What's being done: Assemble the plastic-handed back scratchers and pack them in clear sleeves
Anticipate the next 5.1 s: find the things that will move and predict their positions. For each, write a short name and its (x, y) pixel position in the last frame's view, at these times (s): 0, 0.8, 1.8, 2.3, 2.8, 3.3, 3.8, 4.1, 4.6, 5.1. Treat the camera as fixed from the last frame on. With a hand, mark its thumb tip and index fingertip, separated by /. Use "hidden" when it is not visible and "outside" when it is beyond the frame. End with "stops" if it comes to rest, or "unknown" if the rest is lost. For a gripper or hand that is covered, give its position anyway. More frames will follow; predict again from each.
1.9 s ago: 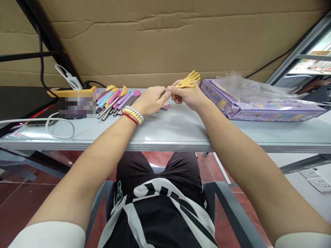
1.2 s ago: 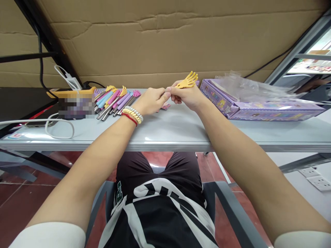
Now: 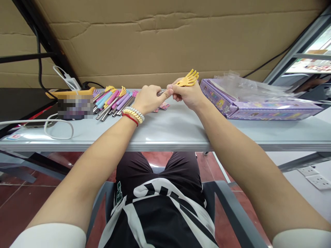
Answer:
yellow-handed metal back scratcher: (173, 87) (175, 87) (180, 85) (181, 87) (184, 84) (190, 85) (192, 82) (194, 81) (200, 80) (201, 80)
left hand: (174, 90)/(159, 100) (174, 92)/(166, 104) (174, 90)/(166, 101) (177, 92)/(169, 104) (176, 91)/(155, 99) (176, 95)/(167, 104) (179, 90)/(160, 104) (176, 91)/(155, 100) (175, 91)/(166, 104) (177, 89)/(157, 102)
right hand: (165, 87)/(172, 87) (162, 88)/(172, 92) (160, 91)/(171, 94) (164, 91)/(176, 98) (167, 85)/(177, 91) (163, 92)/(174, 96) (167, 88)/(177, 93) (166, 86)/(178, 90) (162, 88)/(174, 96) (166, 87)/(176, 96)

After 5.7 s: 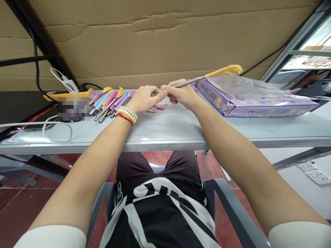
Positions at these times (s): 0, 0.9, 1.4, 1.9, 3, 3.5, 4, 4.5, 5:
yellow-handed metal back scratcher: (197, 79) (200, 78) (196, 63) (196, 62) (197, 57) (194, 56) (191, 63) (187, 65) (189, 69)
yellow handle grip: hidden hidden hidden (156, 91) hidden (165, 87) (166, 89) stops
right hand: (159, 87)/(172, 93) (161, 86)/(171, 94) (168, 70)/(173, 84) (167, 67)/(169, 80) (186, 52)/(177, 73) (186, 61)/(174, 67) (183, 57)/(176, 73) (182, 62)/(176, 73) (183, 71)/(180, 75)

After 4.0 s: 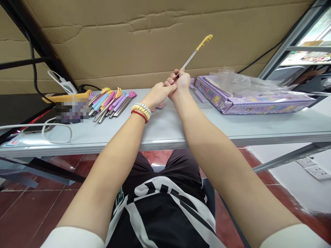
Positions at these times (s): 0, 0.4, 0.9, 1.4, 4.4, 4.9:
yellow-handed metal back scratcher: (188, 61) (184, 64) (187, 68) (193, 57) (187, 67) (185, 69)
left hand: (177, 83)/(171, 93) (182, 87)/(168, 96) (177, 85)/(166, 96) (180, 89)/(169, 94) (177, 92)/(176, 96) unknown
right hand: (180, 56)/(174, 72) (180, 60)/(173, 72) (181, 69)/(177, 74) (190, 57)/(178, 67) (183, 69)/(180, 74) (182, 68)/(177, 76)

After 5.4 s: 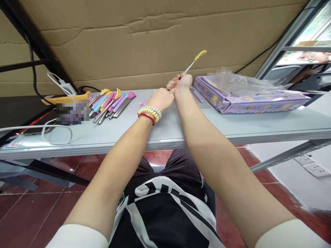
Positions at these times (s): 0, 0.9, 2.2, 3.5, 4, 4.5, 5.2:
yellow-handed metal back scratcher: (186, 71) (186, 66) (192, 67) (226, 50) (210, 51) (207, 53) (195, 63)
yellow handle grip: hidden hidden hidden (140, 75) (102, 87) (106, 92) hidden
right hand: (181, 70)/(178, 77) (181, 68)/(178, 74) (190, 59)/(182, 69) (205, 48)/(197, 70) (188, 60)/(183, 81) (187, 58)/(184, 79) (164, 73)/(170, 90)

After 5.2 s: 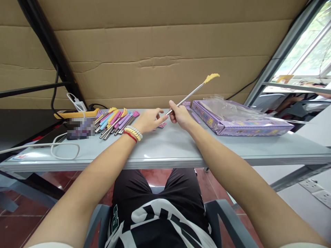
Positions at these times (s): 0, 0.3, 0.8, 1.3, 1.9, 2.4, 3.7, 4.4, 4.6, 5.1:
yellow-handed metal back scratcher: (192, 94) (182, 99) (172, 106) (161, 109) (163, 111) (146, 100) (111, 117) hidden hidden hidden
left hand: (165, 114)/(163, 115) (153, 110)/(154, 112) (148, 111)/(145, 114) (151, 111)/(150, 114) (154, 115)/(153, 117) (141, 105)/(142, 107) (112, 110)/(107, 110) (154, 120)/(150, 120) (152, 122)/(151, 123) (153, 124)/(152, 122)
right hand: (167, 100)/(171, 113) (189, 86)/(186, 100) (195, 95)/(194, 100) (175, 96)/(180, 104) (173, 106)/(176, 104) (176, 98)/(178, 102) (169, 102)/(169, 110) (165, 120)/(166, 122) (166, 122)/(166, 121) (159, 126)/(162, 123)

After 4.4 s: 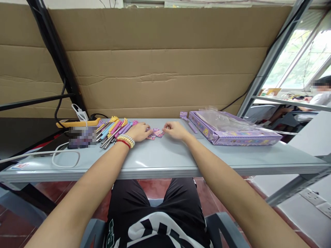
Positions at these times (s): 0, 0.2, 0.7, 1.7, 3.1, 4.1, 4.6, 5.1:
purple back scratcher: (191, 125) (191, 125) (191, 125) (188, 124) (146, 115) (143, 114) (149, 115) (190, 105)
clear plastic sleeve with purple header: (190, 123) (190, 123) (190, 123) (187, 123) (142, 112) (138, 112) (145, 115) (143, 118)
left hand: (153, 130)/(150, 130) (151, 132)/(150, 132) (152, 134)/(151, 132) (150, 131)/(150, 129) (153, 118)/(150, 121) (148, 112)/(144, 116) (118, 104)/(121, 111) unknown
right hand: (163, 130)/(165, 132) (164, 131)/(165, 131) (158, 136)/(160, 132) (186, 128)/(190, 125) (160, 126)/(160, 122) (158, 124)/(159, 122) (168, 115)/(168, 116) (209, 102)/(207, 106)

